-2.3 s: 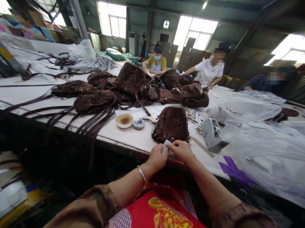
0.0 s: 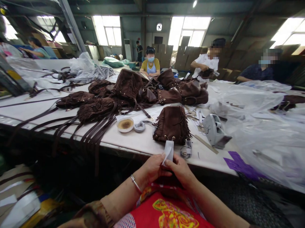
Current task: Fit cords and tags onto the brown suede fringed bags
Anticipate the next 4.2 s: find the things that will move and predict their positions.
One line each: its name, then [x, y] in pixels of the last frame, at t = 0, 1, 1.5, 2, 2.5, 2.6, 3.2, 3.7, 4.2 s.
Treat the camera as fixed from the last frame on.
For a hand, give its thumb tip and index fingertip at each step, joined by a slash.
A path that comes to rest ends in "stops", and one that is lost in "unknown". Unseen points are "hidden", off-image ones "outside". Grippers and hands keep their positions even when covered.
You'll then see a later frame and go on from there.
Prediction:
left hand: [167, 153]/[171, 159] [171, 155]/[169, 159] [172, 155]/[169, 158] [170, 155]/[168, 159] [170, 156]/[169, 159] [170, 157]/[169, 159] [169, 160]/[169, 161] [165, 152]/[166, 160] [164, 151]/[167, 157]
right hand: [166, 161]/[164, 156] [228, 136]/[225, 135] [227, 130]/[229, 133] unknown

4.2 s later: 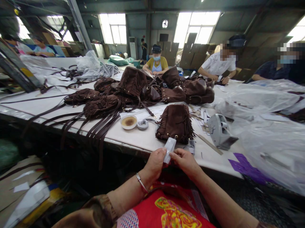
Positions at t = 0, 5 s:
brown suede fringed bag: [175, 124] [175, 112]
left hand: [167, 148]/[169, 154] [166, 104]/[164, 111]
right hand: [169, 153]/[173, 158] [185, 109]/[181, 110]

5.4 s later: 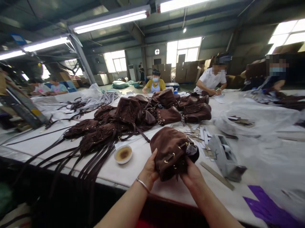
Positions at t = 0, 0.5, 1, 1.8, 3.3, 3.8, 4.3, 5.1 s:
brown suede fringed bag: [171, 153] [174, 175] [168, 164] [167, 153] [161, 169] stops
long paper-wrapped strap: hidden hidden hidden [186, 176] outside [145, 227] outside outside
left hand: [160, 148]/[168, 150] [155, 154]/[163, 153] [157, 160]/[152, 153] [148, 162]/[149, 149] outside unknown
right hand: [182, 152]/[180, 151] [185, 195]/[181, 189] [187, 178]/[188, 174] [190, 162]/[192, 167] [193, 169]/[195, 173] [184, 165]/[187, 169] [185, 163]/[188, 167] [189, 162]/[190, 166]

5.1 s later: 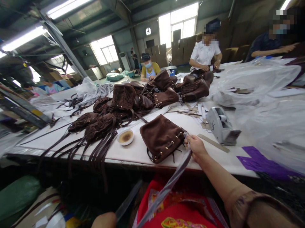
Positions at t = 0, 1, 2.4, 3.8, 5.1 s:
long paper-wrapped strap: [160, 196] [177, 158] [180, 140] [175, 150] [188, 151]
left hand: [122, 215]/[121, 219] [182, 139]/[181, 144] [185, 143]/[183, 144] [176, 147]/[180, 155] [181, 157]/[183, 159]
right hand: [185, 134]/[187, 137] [184, 135]/[184, 134] [185, 129]/[185, 130] [189, 126]/[189, 127] [193, 135]/[191, 137]

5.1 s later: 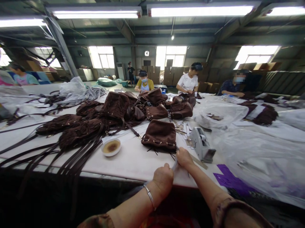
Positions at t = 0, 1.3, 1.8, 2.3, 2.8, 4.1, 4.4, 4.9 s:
long paper-wrapped strap: [174, 167] [155, 177] [147, 191] [152, 182] [184, 184] [148, 182] [150, 179] [145, 180]
left hand: [168, 173]/[169, 175] [139, 187]/[139, 202] [131, 200]/[134, 215] [127, 197]/[127, 203] [143, 193]/[143, 197] [123, 181]/[122, 184] [143, 176]/[142, 178] [141, 157]/[133, 157]
right hand: [179, 151]/[178, 153] [181, 164]/[178, 165] [180, 164]/[178, 164] [181, 164]/[178, 163] [152, 189]/[150, 192] [165, 174]/[164, 176] [154, 182]/[151, 177] [153, 182]/[151, 186]

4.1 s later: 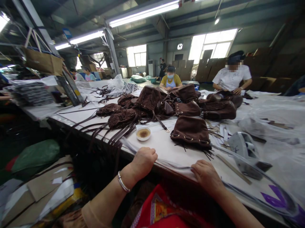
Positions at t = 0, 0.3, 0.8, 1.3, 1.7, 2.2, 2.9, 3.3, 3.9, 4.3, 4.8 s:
long paper-wrapped strap: [175, 168] [177, 167] [172, 167] [169, 168] [176, 153] [182, 155] [180, 156] [180, 159] [181, 164] [184, 160] [182, 164]
left hand: [155, 160]/[154, 162] [172, 162]/[171, 163] [169, 146]/[161, 145] [163, 149]/[162, 152] [167, 155]/[167, 159] [175, 154]/[175, 155] [175, 156]/[175, 159] [177, 161]/[175, 163] [182, 166]/[179, 165] [184, 165]/[182, 165] [179, 168]/[176, 168]
right hand: [193, 169]/[192, 170] [182, 171]/[179, 166] [180, 172]/[177, 174] [177, 171]/[175, 173] [188, 151]/[186, 149] [188, 158]/[185, 154] [186, 162]/[185, 165] [184, 160]/[184, 163] [183, 162]/[180, 165] [186, 163]/[183, 159] [186, 163]/[186, 165]

